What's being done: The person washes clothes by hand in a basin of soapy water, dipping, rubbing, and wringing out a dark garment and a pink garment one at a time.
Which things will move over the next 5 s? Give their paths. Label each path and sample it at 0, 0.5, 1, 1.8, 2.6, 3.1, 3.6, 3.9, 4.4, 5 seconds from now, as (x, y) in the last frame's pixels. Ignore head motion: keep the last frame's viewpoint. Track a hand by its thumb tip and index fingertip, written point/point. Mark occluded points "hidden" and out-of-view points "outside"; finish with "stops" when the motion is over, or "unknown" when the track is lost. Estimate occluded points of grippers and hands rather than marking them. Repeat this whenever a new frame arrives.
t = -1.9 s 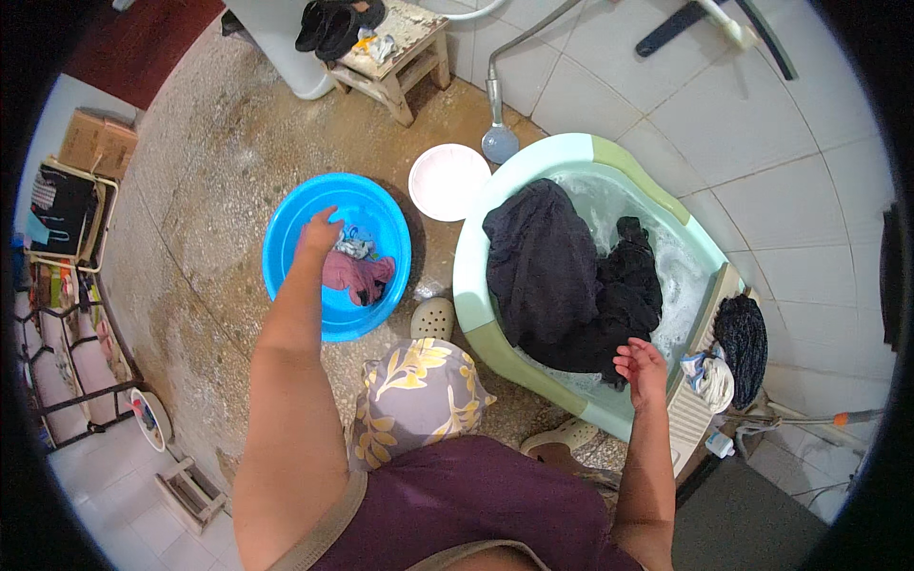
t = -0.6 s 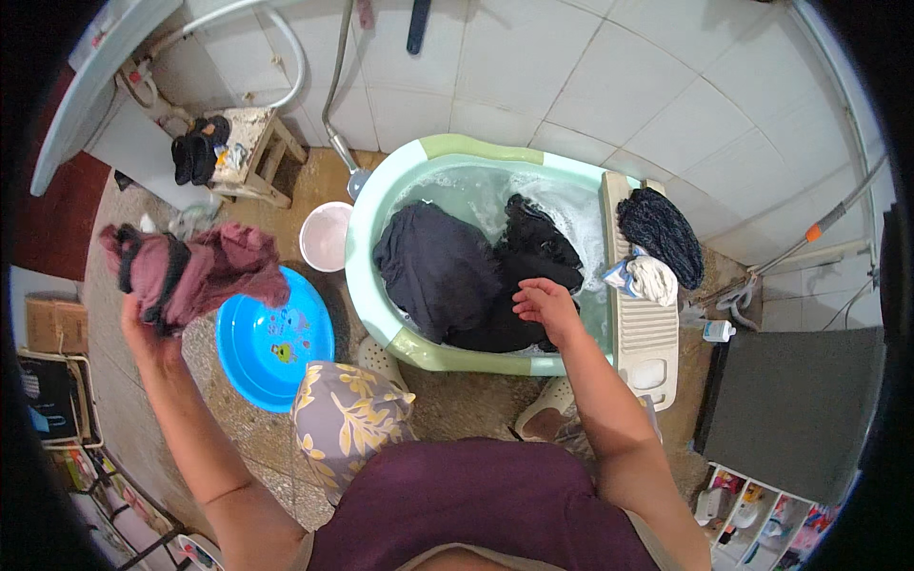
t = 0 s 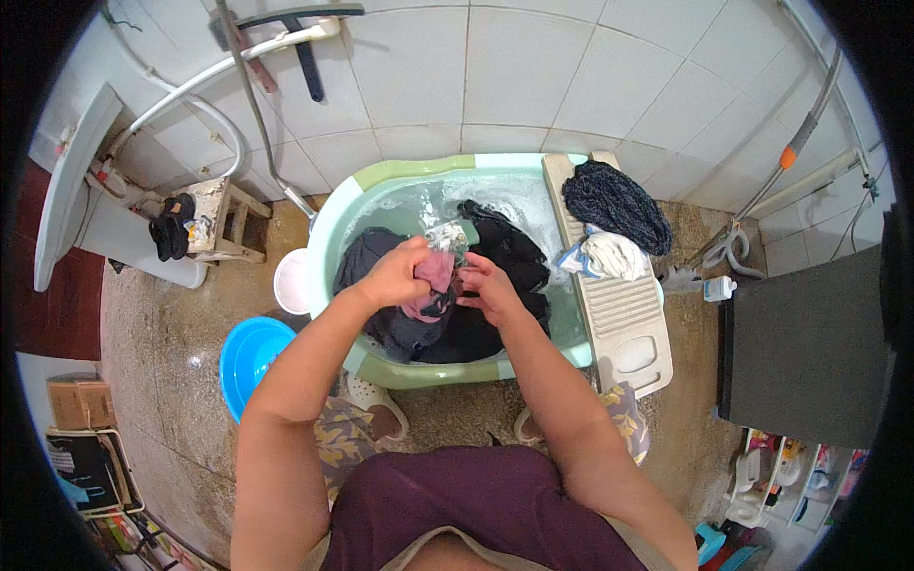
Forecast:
pink garment: (433, 278) (414, 281) (415, 293) (455, 301) stops
small white and green patterned garment: (447, 240) (441, 262) (439, 299) (469, 267) (480, 261) (467, 245) (447, 260) (468, 237) (466, 266) (455, 241)
left hand: (423, 287)/(432, 270) (427, 330)/(444, 313) (420, 329)/(428, 326) (449, 244)/(452, 248) (494, 271)/(485, 274) (450, 267)/(453, 250) (439, 240)/(450, 246) (452, 215)/(467, 211) (471, 233)/(466, 245) (437, 218)/(438, 221)
right hand: (462, 271)/(459, 259) (456, 279)/(449, 250) (445, 299)/(453, 293) (498, 261)/(481, 259) (485, 245)/(469, 253) (477, 256)/(483, 246) (466, 243)/(456, 238) (503, 227)/(483, 219) (478, 238)/(468, 241) (479, 231)/(474, 228)

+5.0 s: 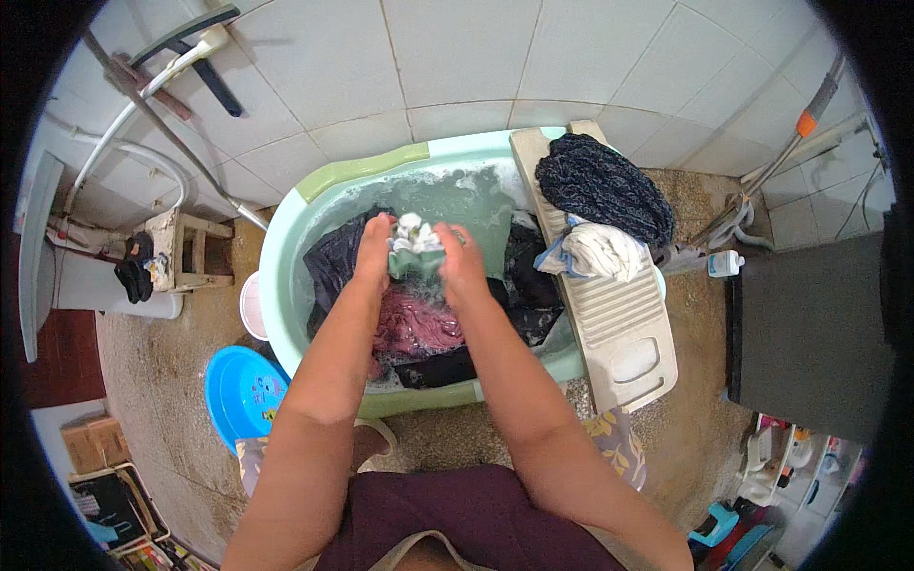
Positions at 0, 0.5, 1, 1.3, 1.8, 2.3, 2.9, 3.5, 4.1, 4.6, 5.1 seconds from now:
small white and green patterned garment: (414, 246) (433, 273) (397, 261) (438, 269) (439, 273) (423, 236) (432, 275) (417, 263) (437, 326) (437, 355) (445, 322)
left hand: (389, 223)/(393, 224) (400, 263)/(403, 250) (380, 243)/(396, 243) (422, 252)/(431, 236) (439, 240)/(431, 248) (389, 211)/(389, 217) (426, 291)/(426, 260) (398, 246)/(409, 218) (413, 322)/(458, 324) (427, 318)/(430, 306) (441, 326)/(434, 313)
right hand: (437, 234)/(433, 229) (450, 264)/(458, 255) (402, 251)/(399, 224) (471, 233)/(444, 231) (450, 238)/(431, 241) (454, 223)/(453, 222) (450, 265)/(455, 261) (438, 253)/(432, 236) (419, 347)/(416, 332) (409, 347)/(404, 337) (446, 319)/(453, 312)

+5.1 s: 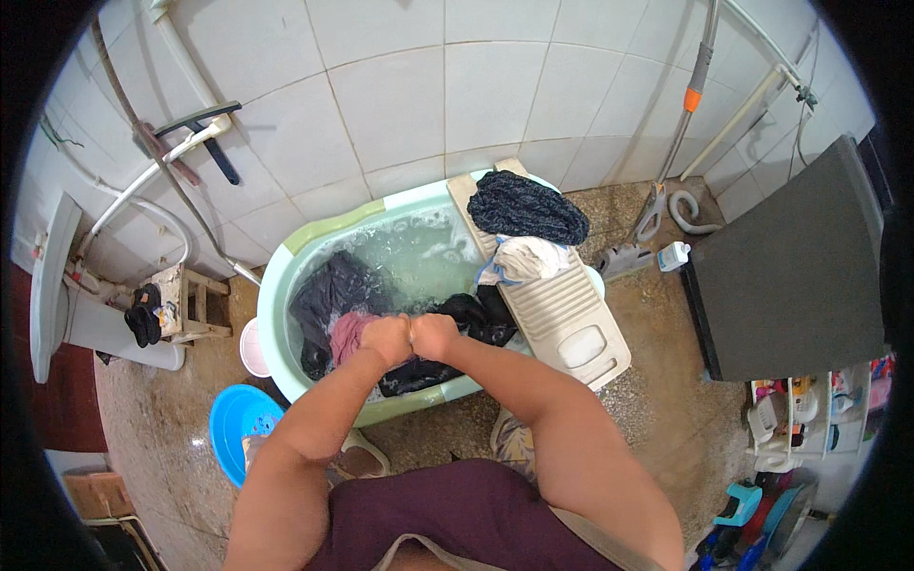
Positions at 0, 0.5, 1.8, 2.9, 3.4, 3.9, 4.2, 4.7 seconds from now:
pink garment: (351, 335) (351, 335) (359, 336) (301, 327) (276, 303) (326, 251) (353, 234) (398, 275)
small white and green patterned garment: (410, 335) (437, 277) (542, 212) stops
left hand: (407, 339)/(401, 331) (402, 335)/(398, 322) (362, 368)/(340, 351) (358, 309)/(367, 310) (283, 239)/(291, 236) (305, 198)/(312, 195) (349, 159)/(343, 157) (406, 266)/(405, 239)
right hand: (412, 335)/(418, 330) (451, 296)/(460, 272) (405, 339)/(405, 325) (388, 277)/(382, 280) (420, 280)/(427, 285) (374, 283)/(365, 292) (398, 270)/(366, 287) (445, 283)/(437, 288)

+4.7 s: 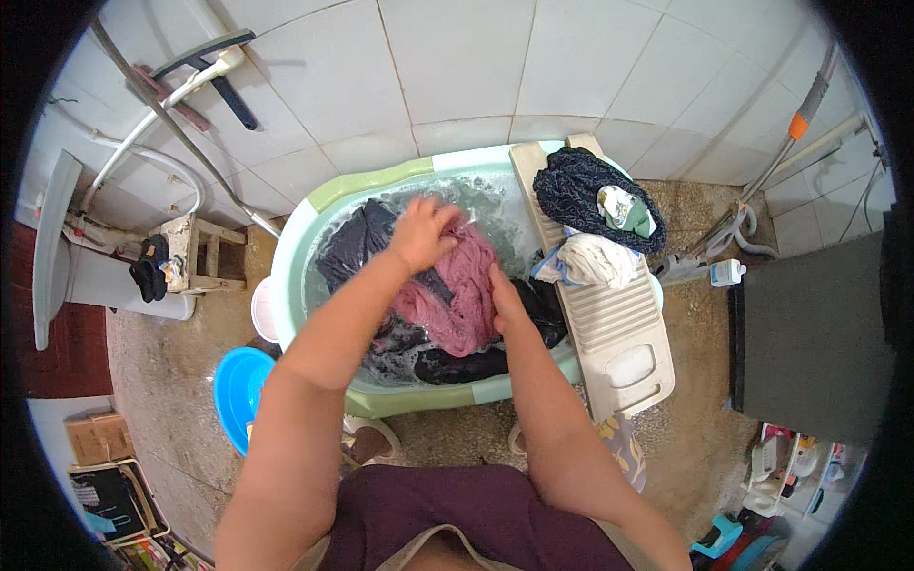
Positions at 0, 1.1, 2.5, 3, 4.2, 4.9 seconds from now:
pink garment: (454, 290) (444, 288) (435, 276) (453, 271) (452, 310) (454, 284)
left hand: (451, 242)/(453, 210) (433, 266)/(420, 241) (409, 216)/(416, 212) (480, 318)/(491, 297) (442, 262)/(448, 264) (457, 244)/(461, 230)
right hand: (492, 265)/(480, 266) (479, 259)/(452, 266) (488, 252)/(449, 256) (497, 231)/(457, 224) (474, 273)/(464, 274) (499, 240)/(456, 233)

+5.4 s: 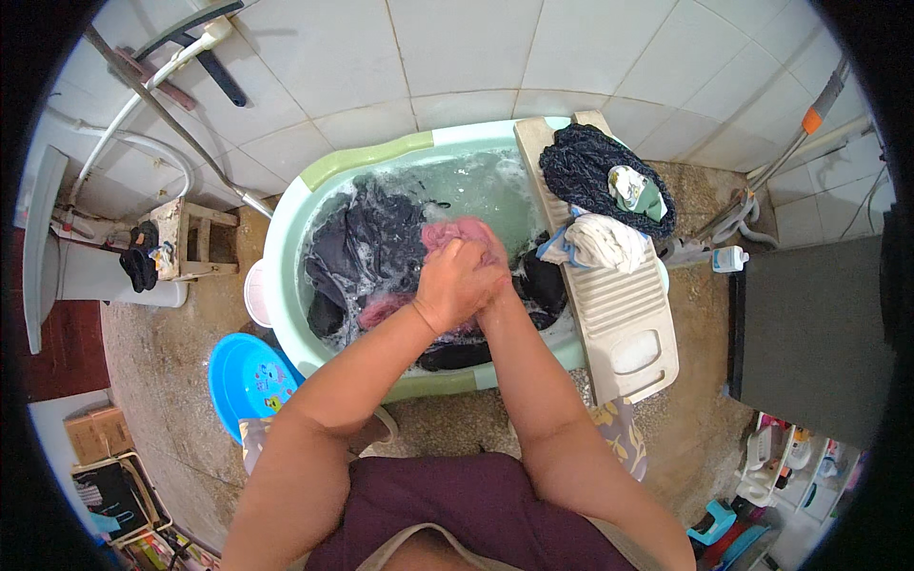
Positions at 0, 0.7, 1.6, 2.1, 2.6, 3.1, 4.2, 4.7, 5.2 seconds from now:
pink garment: (457, 250) (450, 251) (425, 260) (446, 254) (444, 301) (449, 257) (423, 263) (447, 255) (420, 268)
left hand: (499, 280)/(496, 277) (445, 263)/(450, 232) (385, 184)/(389, 189) (488, 303)/(502, 268) (472, 241)/(464, 241) (451, 252)/(453, 222) (388, 177)/(404, 187) (494, 306)/(500, 279) (400, 189)/(417, 200)
right hand: (473, 226)/(451, 223) (461, 267)/(483, 242) (481, 226)/(446, 234) (516, 216)/(469, 206) (461, 222)/(440, 224) (474, 257)/(496, 233) (483, 224)/(438, 230) (497, 209)/(447, 206) (443, 225)/(429, 231)

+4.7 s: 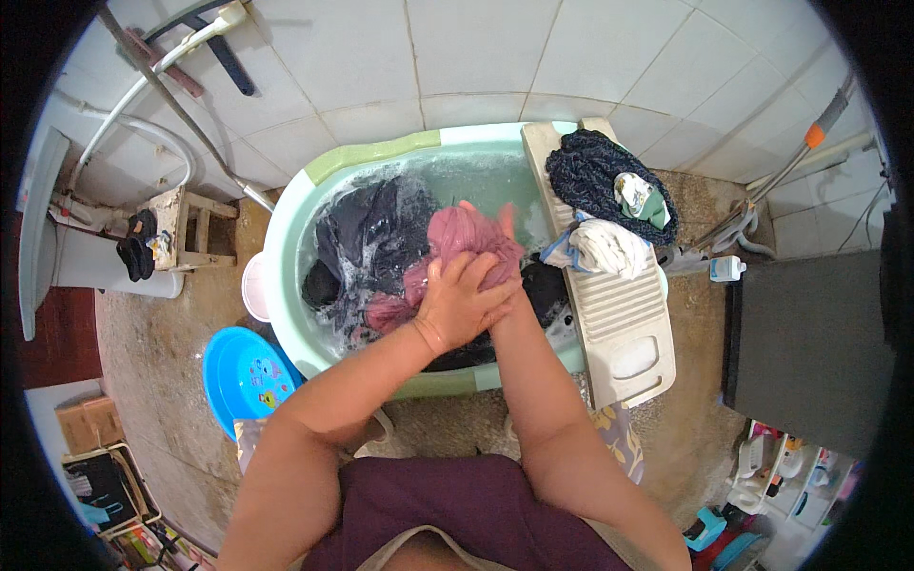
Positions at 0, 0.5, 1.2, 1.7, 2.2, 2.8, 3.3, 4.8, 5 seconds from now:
pink garment: (461, 254) (431, 265) (442, 294) (438, 299) (454, 256) (453, 271) (458, 276) (448, 277) (450, 291)
left hand: (505, 308)/(513, 281) (417, 185)/(432, 197) (422, 266)/(422, 253) (439, 284)/(461, 255) (406, 251)/(415, 213) (469, 283)/(460, 259) (469, 253)/(472, 233) (440, 283)/(430, 277) (434, 256)/(439, 271)
right hand: (514, 211)/(464, 205) (458, 223)/(442, 229) (459, 277)/(467, 246) (464, 221)/(434, 239) (531, 213)/(476, 200) (500, 224)/(461, 228) (483, 223)/(463, 228) (474, 290)/(482, 281) (439, 288)/(446, 284)

